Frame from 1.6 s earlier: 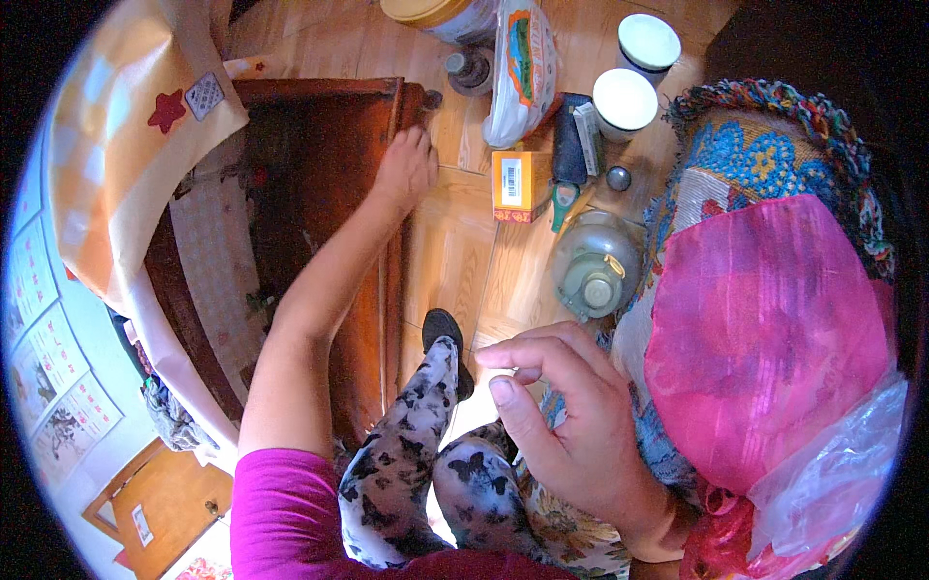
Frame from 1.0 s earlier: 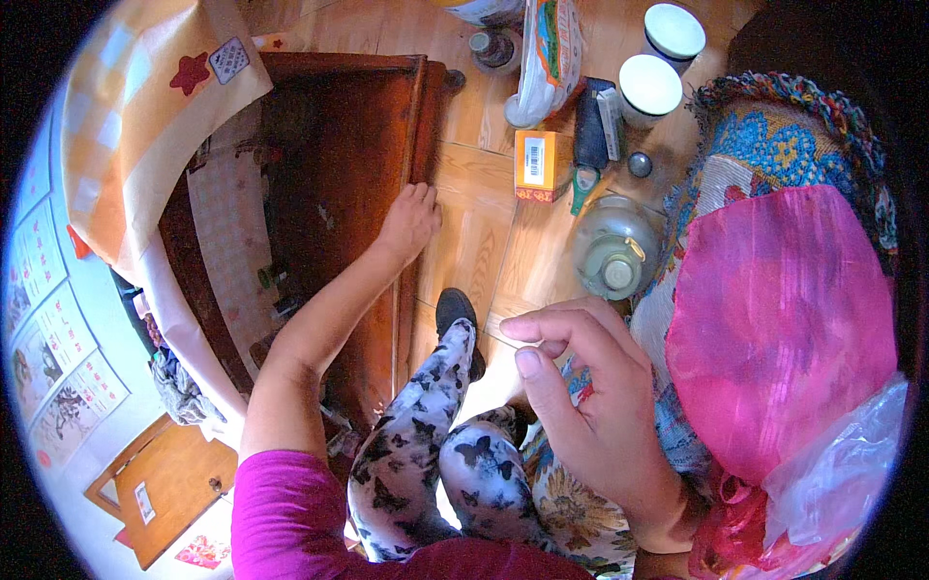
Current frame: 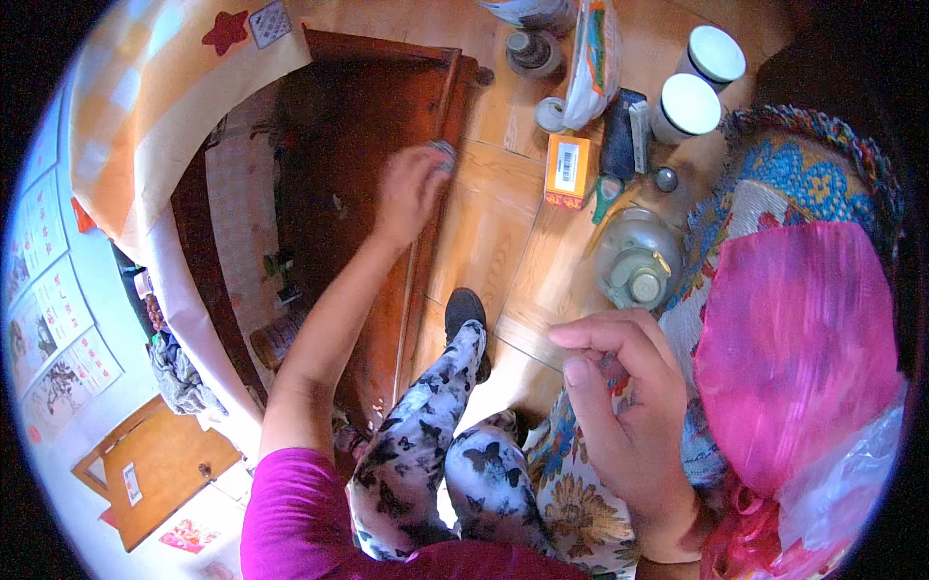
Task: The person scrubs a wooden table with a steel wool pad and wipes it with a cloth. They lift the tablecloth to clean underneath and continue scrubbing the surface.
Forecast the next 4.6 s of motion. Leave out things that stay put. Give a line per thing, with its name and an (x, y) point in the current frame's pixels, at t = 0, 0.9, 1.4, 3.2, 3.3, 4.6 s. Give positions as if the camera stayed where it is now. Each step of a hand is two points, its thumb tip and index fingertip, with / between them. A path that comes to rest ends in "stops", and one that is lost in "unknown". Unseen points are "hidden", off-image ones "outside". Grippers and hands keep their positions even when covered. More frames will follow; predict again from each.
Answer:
steel wool pad: (440, 155) (389, 78) (428, 70) (385, 71) (384, 77) (422, 71)
left hand: (435, 172)/(436, 156) (406, 83)/(402, 69) (424, 87)/(429, 68) (409, 66)/(393, 73) (411, 67)/(396, 73) (428, 82)/(423, 75)
right hand: (570, 366)/(566, 339) (556, 377)/(549, 347) (564, 375)/(551, 351) (543, 398)/(545, 362) (540, 397)/(541, 362) (534, 391)/(529, 363)

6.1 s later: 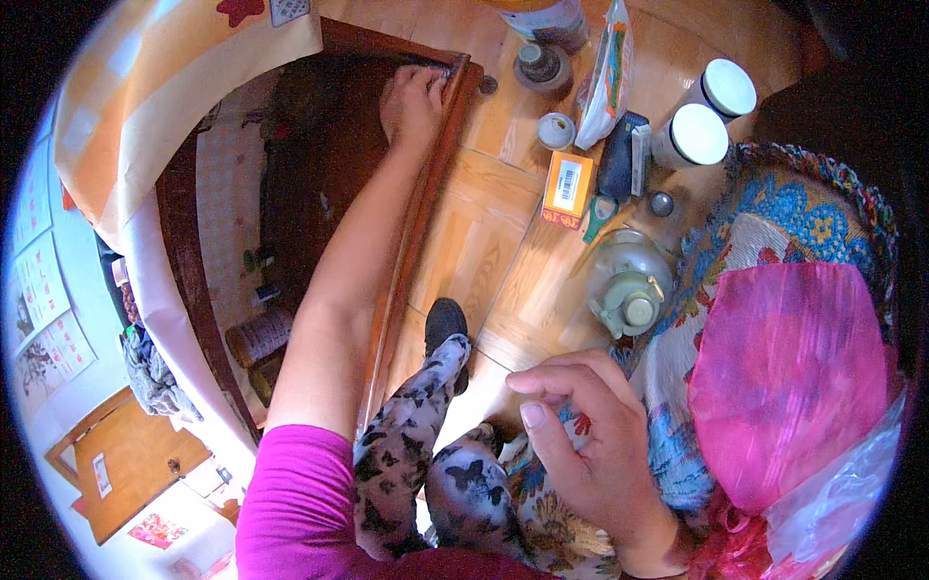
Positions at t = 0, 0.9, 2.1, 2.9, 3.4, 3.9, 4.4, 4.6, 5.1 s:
steel wool pad: (434, 72) (440, 75) (416, 136) (439, 72) (428, 99) (411, 77) (405, 116) (403, 132) (399, 172)
left hand: (437, 88)/(434, 81) (435, 86)/(442, 72) (420, 145)/(424, 132) (437, 89)/(432, 83) (427, 105)/(426, 97) (416, 91)/(412, 83) (371, 127)/(365, 116) (372, 158)/(372, 142) (401, 186)/(408, 167)

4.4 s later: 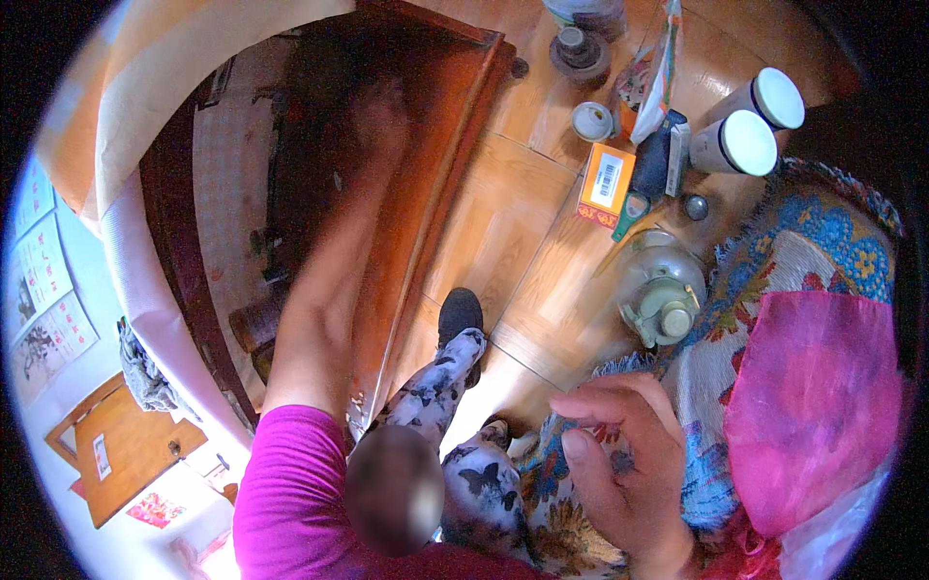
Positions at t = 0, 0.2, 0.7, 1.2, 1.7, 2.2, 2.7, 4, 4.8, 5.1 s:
steel wool pad: (431, 93) (428, 110) (421, 152) (453, 116) (442, 144) (474, 51) (418, 209) hidden hidden hidden
left hand: (392, 103)/(385, 91) (392, 136)/(392, 119) (423, 167)/(432, 147) (451, 124)/(460, 109) (440, 159)/(447, 143) (467, 64)/(476, 49) (417, 228)/(421, 208) (387, 120)/(384, 101) (388, 65)/(388, 52) (378, 82)/(375, 69)
right hand: (572, 436)/(567, 407) (576, 440)/(577, 407) (574, 430)/(574, 403) (581, 426)/(581, 402) (578, 433)/(580, 408) (569, 444)/(568, 418) (553, 432)/(550, 406) (553, 448)/(546, 422) (584, 446)/(566, 422) (581, 453)/(579, 430)

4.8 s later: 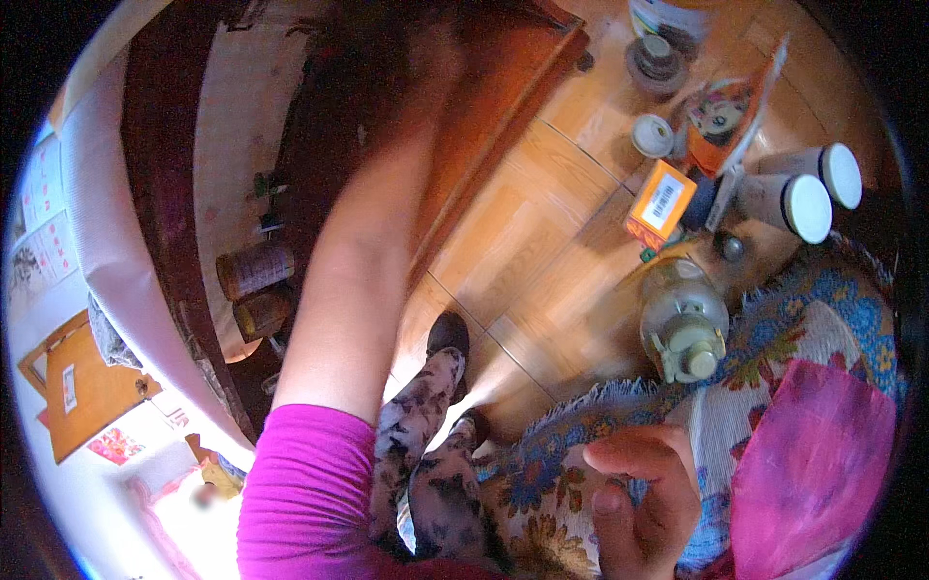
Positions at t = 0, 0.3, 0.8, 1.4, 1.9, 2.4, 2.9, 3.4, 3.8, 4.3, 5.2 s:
steel wool pad: hidden hidden hidden (506, 48) (485, 61) (425, 183) (454, 71) (371, 286) (321, 380) (321, 380) hidden
light grey cleaning cloth: (110, 333) (110, 333) (110, 333) (110, 333) (110, 333) (110, 333) (110, 333) (110, 333) (110, 333) (62, 359) (421, 234)
left hand: (454, 26)/(457, 13) (438, 40)/(438, 27) (408, 70)/(410, 50) (478, 74)/(494, 46) (469, 93)/(493, 57) (411, 201)/(445, 168) (455, 98)/(472, 70) (362, 290)/(354, 278) (153, 307)/(103, 288) (56, 367)/(61, 344) (386, 196)/(374, 187)
right hand: (613, 480)/(602, 453) (610, 487)/(610, 462) (598, 482)/(589, 457) (581, 470)/(586, 443) (579, 463)/(588, 440) (574, 472)/(582, 447) (581, 465)/(585, 441) (614, 418)/(607, 391) (633, 416)/(627, 382) (640, 411)/(629, 377) (634, 439)/(629, 414)

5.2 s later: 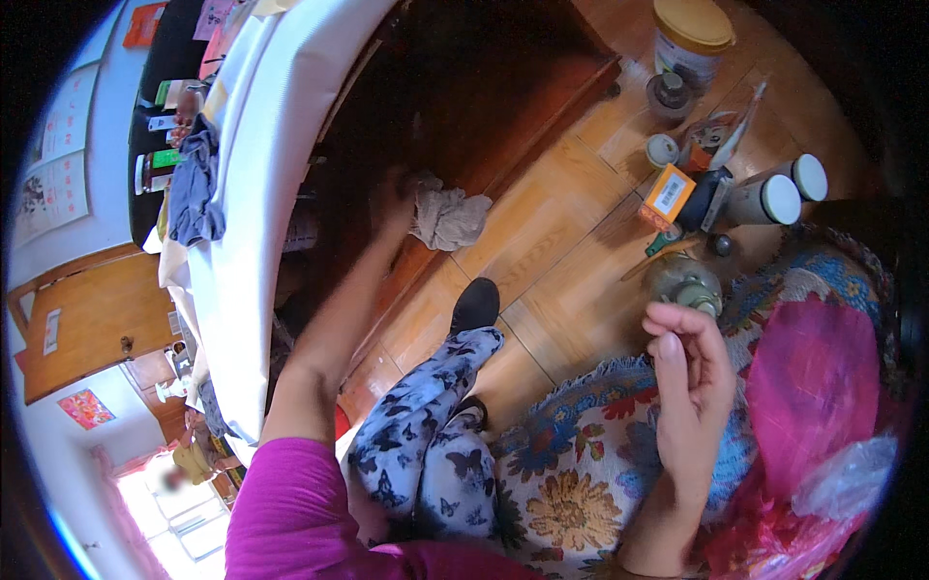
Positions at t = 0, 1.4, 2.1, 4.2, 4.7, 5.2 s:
light grey cleaning cloth: (444, 215) (404, 108) (513, 50) hidden (536, 19) (520, 23)
left hand: (412, 180)/(401, 172) (445, 102)/(421, 83) (512, 44)/(487, 19) outside outside outside
right hand: (660, 336)/(653, 317) (637, 362)/(632, 332) (625, 377)/(617, 342) (611, 371)/(619, 337) (615, 365)/(624, 327) (618, 376)/(610, 346)

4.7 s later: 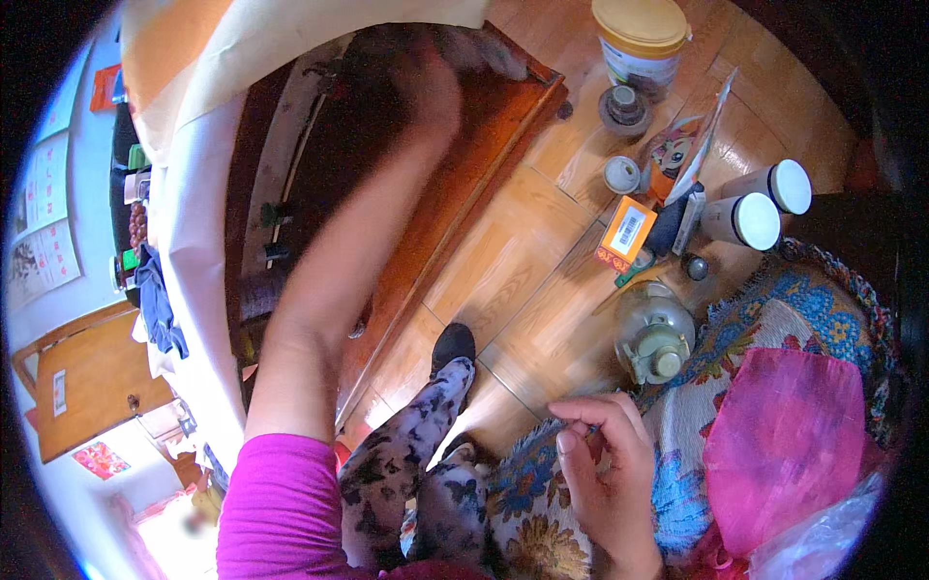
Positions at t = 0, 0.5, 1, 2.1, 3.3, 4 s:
light grey cleaning cloth: (472, 52) (460, 55) (452, 57) (487, 102) (552, 134) (450, 193)
left hand: (425, 37)/(419, 36) (416, 20)/(405, 23) (464, 71)/(453, 75) (468, 117)/(456, 93) (526, 162)/(529, 150) (440, 210)/(471, 184)
right hand: (562, 444)/(566, 411) (559, 461)/(551, 432) (526, 458)/(524, 425) (541, 439)/(546, 413) (543, 441)/(554, 415) (554, 424)/(562, 406)

